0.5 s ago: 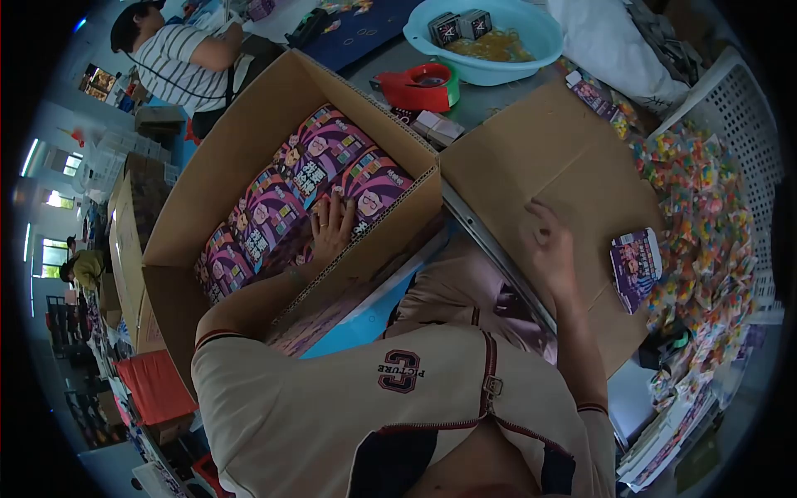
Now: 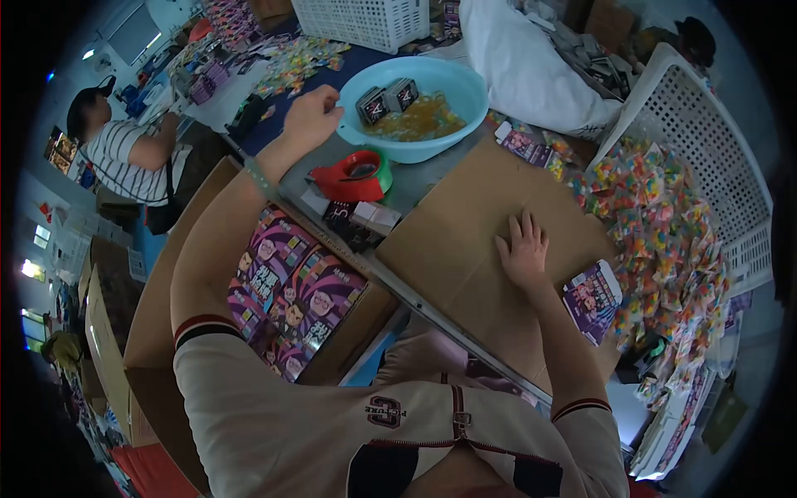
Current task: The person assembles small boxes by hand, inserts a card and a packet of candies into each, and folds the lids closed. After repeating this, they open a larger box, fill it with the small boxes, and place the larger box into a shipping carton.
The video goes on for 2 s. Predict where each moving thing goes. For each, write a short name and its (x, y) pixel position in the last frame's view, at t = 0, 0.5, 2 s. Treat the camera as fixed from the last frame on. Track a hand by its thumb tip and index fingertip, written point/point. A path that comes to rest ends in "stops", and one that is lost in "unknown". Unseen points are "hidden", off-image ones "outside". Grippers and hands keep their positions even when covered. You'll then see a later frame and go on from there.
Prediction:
banded stack of dark cards: (400, 95) (405, 92) (523, 386)
left hand: (340, 108)/(335, 96) (403, 99)/(403, 78) (530, 379)/(533, 377)
right hand: (501, 241)/(516, 219) (501, 240)/(518, 216) (529, 407)/(543, 380)

